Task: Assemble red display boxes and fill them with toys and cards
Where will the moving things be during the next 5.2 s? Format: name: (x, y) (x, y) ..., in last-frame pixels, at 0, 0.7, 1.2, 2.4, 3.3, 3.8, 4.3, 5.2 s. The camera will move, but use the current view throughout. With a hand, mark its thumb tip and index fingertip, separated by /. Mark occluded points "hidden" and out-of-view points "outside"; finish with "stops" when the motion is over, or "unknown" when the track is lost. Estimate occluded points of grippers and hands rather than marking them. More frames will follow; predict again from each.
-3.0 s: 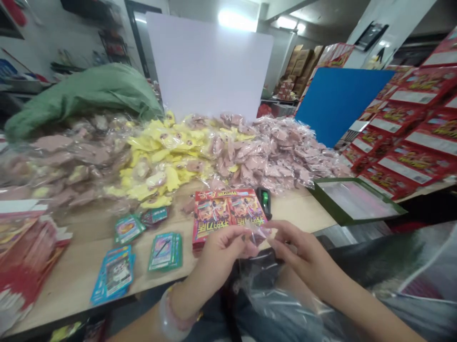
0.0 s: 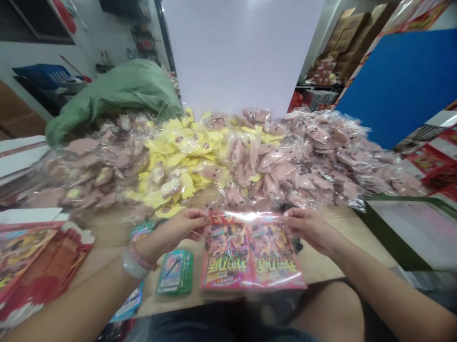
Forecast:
clear plastic sleeve: (251, 255) (250, 248) (252, 246) (251, 247) (253, 263) outside (238, 276) (248, 277)
closed red printed display box: (250, 253) (250, 253) (250, 253) (250, 253) (252, 258) outside (237, 279) (248, 279)
left hand: (212, 221)/(210, 224) (216, 214)/(212, 218) (215, 215)/(213, 221) (213, 214)/(210, 218) (211, 313)/(198, 247) (221, 292)/(206, 328) (199, 233)/(215, 238) (229, 230)/(209, 200)
right hand: (282, 218)/(289, 223) (279, 214)/(286, 218) (289, 212)/(294, 218) (279, 212)/(285, 213) (289, 313)/(285, 270) (302, 312)/(324, 328) (294, 256)/(279, 265) (254, 184)/(256, 190)

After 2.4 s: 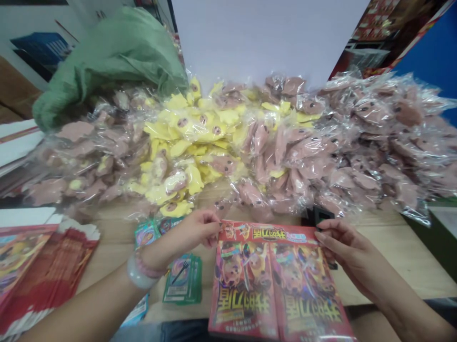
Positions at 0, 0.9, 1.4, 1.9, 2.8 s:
clear plastic sleeve: (277, 283) (274, 291) outside (260, 331) (271, 320)
closed red printed display box: (275, 283) (272, 280) outside (256, 321) (269, 313)
left hand: (224, 228)/(220, 231) outside/(206, 260) outside (205, 265)/(227, 259) (246, 252)/(219, 205)
right hand: (318, 233)/(321, 229) outside/(317, 302) outside (350, 318)/(318, 316) (285, 194)/(287, 203)

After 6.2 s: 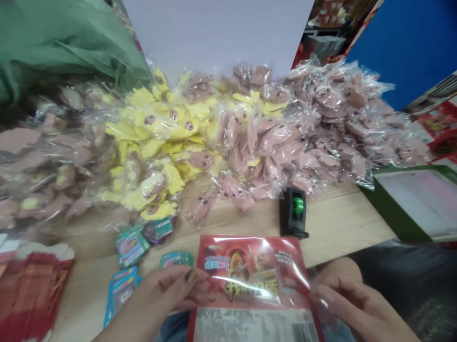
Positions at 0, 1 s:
left hand: (203, 276)/(203, 281) (209, 291)/(189, 320)

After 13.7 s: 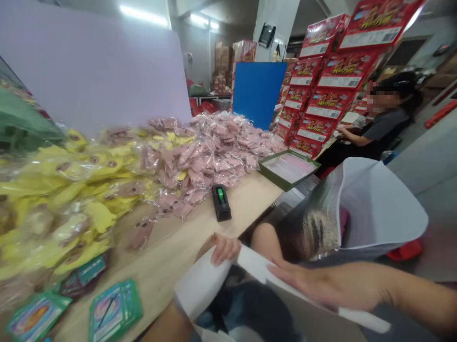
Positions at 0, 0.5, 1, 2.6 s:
red display box with white flaps: (264, 299) (282, 293) (292, 309) (281, 317)
left hand: (214, 231)/(218, 255) (253, 265)/(252, 237) (246, 277)/(257, 236) (262, 264)/(264, 257)
right hand: (297, 296)/(271, 266) (269, 269)/(261, 253) unknown

